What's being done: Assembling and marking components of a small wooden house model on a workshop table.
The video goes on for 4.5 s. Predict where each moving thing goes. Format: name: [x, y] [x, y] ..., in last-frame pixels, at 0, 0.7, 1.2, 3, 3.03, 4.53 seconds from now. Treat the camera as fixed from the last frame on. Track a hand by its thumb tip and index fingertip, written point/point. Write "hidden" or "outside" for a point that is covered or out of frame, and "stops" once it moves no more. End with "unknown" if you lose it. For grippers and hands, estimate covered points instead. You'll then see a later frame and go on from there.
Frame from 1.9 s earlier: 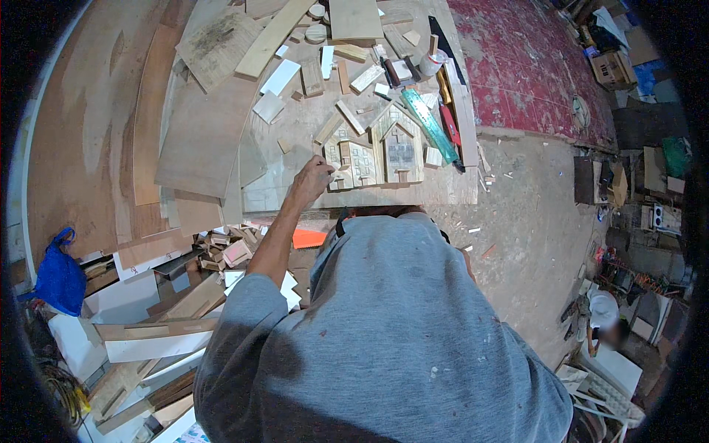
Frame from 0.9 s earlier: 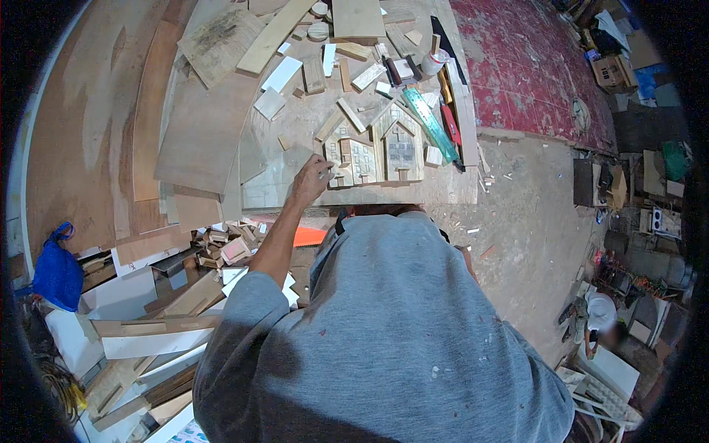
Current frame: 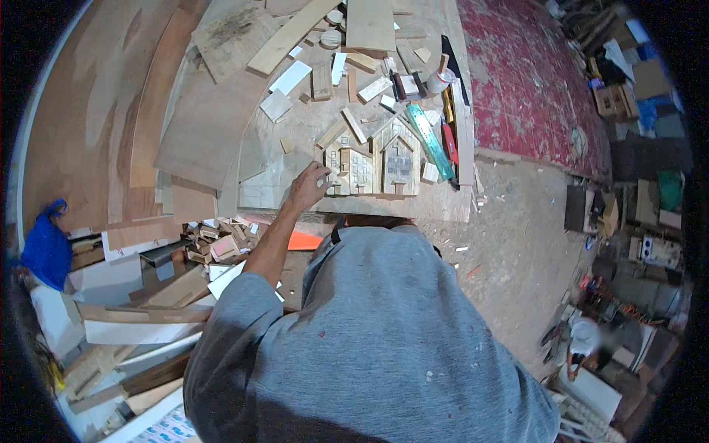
left hand: [329, 184]/[328, 172] [313, 291]/[309, 286] [345, 326]/[343, 324] [299, 286]/[298, 286] [298, 283]/[296, 284] [285, 260]/[283, 263]
right hand: [438, 265]/[441, 265] [456, 230]/[463, 230] [450, 242]/[455, 244] [428, 269]/[428, 262] [431, 272]/[431, 265] [442, 224]/[446, 218]

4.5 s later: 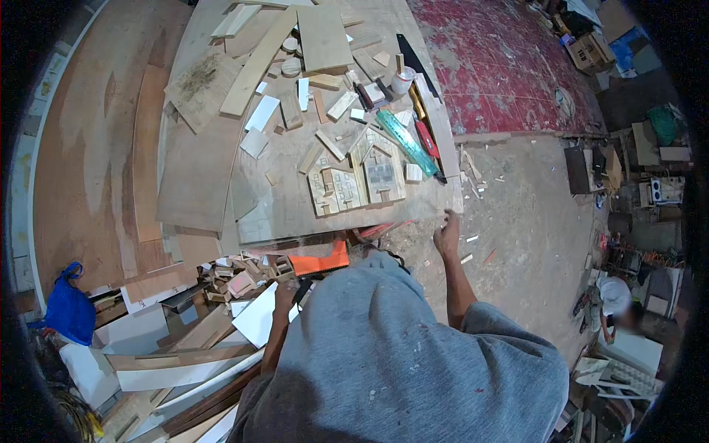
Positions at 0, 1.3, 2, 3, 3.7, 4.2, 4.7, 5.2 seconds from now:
black pen: [361, 123] [388, 107] [371, 229] [336, 203] [337, 203] [336, 205] [340, 193] [325, 186]
small thin wood strip: [329, 193] [329, 193] [322, 203] [320, 201] [320, 200] [320, 200] [322, 197] [313, 205]
left hand: [296, 286]/[295, 289] [299, 255]/[297, 251] [320, 204]/[320, 194] [321, 203]/[320, 198] [320, 203]/[321, 198] [320, 203]/[320, 198] [320, 201]/[322, 196] [323, 218]/[323, 217]
right hand: [439, 220]/[441, 213] [386, 113]/[386, 104] [372, 233]/[372, 228] [331, 205]/[330, 199] [333, 205]/[331, 199] [332, 206]/[331, 202] [338, 195]/[337, 191] [323, 185]/[326, 181]

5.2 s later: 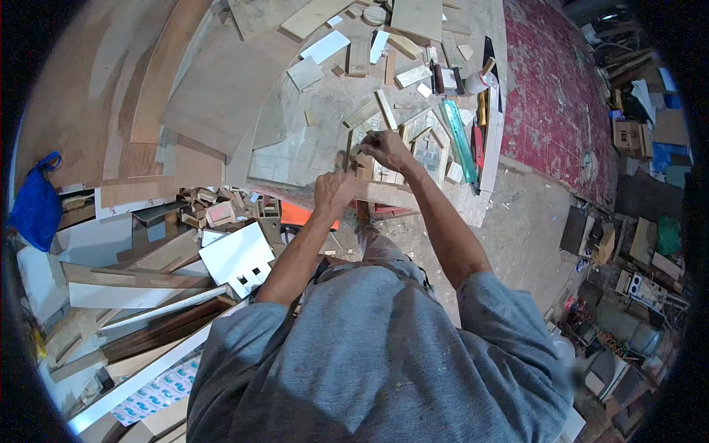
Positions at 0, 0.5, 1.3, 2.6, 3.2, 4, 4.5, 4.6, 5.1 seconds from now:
black pen: [364, 147] [346, 133] [348, 136] [356, 130] [432, 196] [435, 208] [430, 205] [427, 203] [422, 199]
small thin wood strip: [346, 163] [350, 167] [351, 168] [355, 165] [355, 163] [361, 160] stops
left hand: [349, 179]/[348, 178] [350, 187]/[349, 189] [352, 184]/[352, 187] [352, 181]/[351, 182] [347, 160]/[352, 157] [356, 162]/[361, 154] stops
right hand: [364, 146]/[367, 144] [344, 150]/[352, 145] [347, 149]/[353, 144] [353, 141]/[357, 138] [426, 197]/[425, 197] [429, 210]/[428, 209] [426, 205]/[424, 205] [423, 204]/[422, 203] [416, 201]/[416, 200]

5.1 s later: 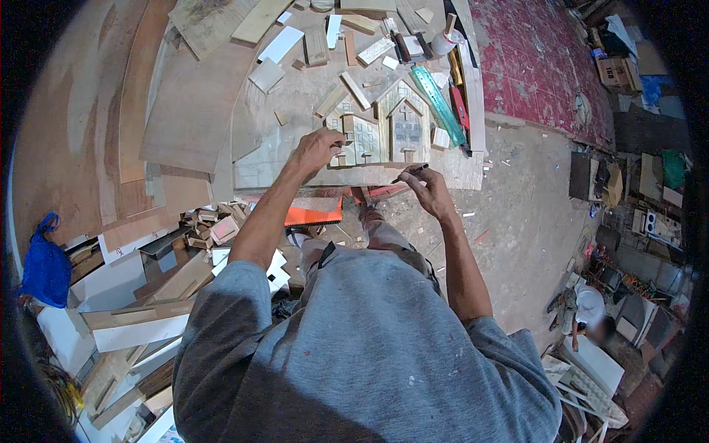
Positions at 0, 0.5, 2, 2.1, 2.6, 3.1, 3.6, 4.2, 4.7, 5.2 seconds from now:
black pen: [411, 173] [398, 160] [359, 157] [358, 157] [361, 154] [366, 158] [344, 162] [333, 154] stops
right hand: [405, 176]/[405, 175] [387, 163]/[387, 159] [356, 161]/[354, 154] [356, 159]/[354, 152] [357, 156]/[355, 150] [362, 159]/[361, 153] [345, 175]/[341, 160] [338, 166]/[338, 156] [334, 166]/[336, 155] [342, 166]/[344, 162]

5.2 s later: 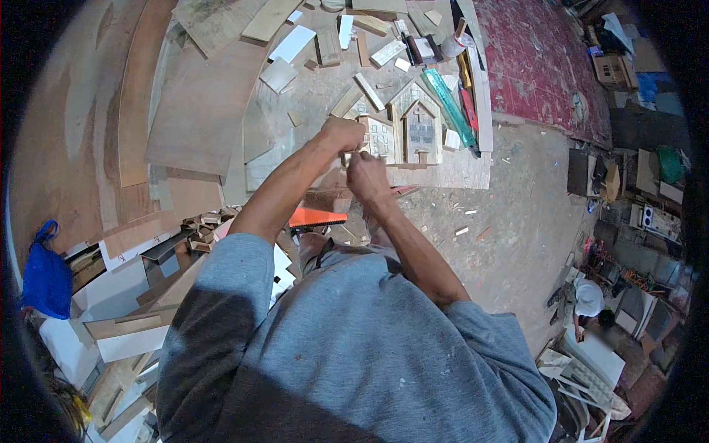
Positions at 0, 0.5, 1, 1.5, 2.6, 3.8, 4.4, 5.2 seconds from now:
black pen: [351, 157] [430, 194] [442, 193] hidden [437, 189] [436, 192] [438, 194] [390, 158]
left hand: [347, 148]/[351, 144] [345, 151]/[348, 151] [350, 150]/[349, 149] [353, 153]/[348, 149] [375, 181]/[364, 155] [362, 164]/[355, 149] [359, 157]/[358, 145] [361, 156]/[357, 146]
right hand: [356, 168]/[357, 163] [429, 198]/[428, 192] [442, 197]/[441, 191] unknown

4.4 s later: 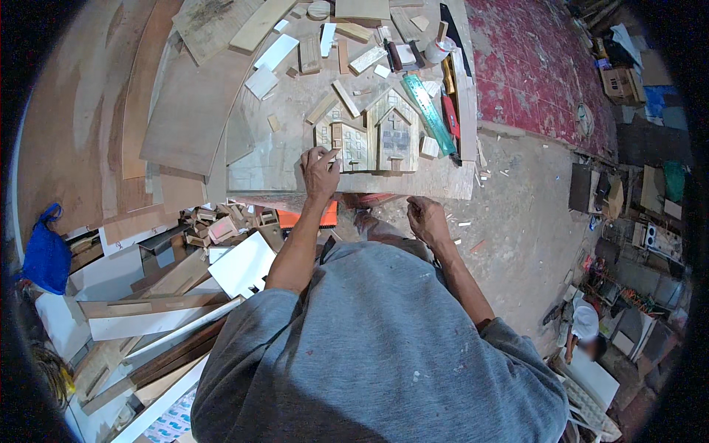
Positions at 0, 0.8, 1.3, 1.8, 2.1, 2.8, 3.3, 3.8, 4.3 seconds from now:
black pen: [412, 203] [365, 164] [356, 162] [355, 163] [356, 163] [355, 163] [351, 159] [346, 160] [346, 157]
left hand: [337, 162]/[337, 150] [338, 162]/[335, 152] [338, 162]/[336, 152] [338, 162]/[336, 152] [337, 162]/[336, 152] [338, 161]/[337, 154] [337, 163]/[337, 152] [336, 165]/[331, 154] [347, 186]/[341, 163]
right hand: [411, 209]/[411, 202] [363, 169]/[361, 161] [352, 165]/[350, 156] [351, 165]/[349, 156] [352, 164]/[350, 157] [353, 165]/[350, 159] [354, 165]/[346, 152] [359, 169]/[344, 156] [362, 164]/[343, 153]

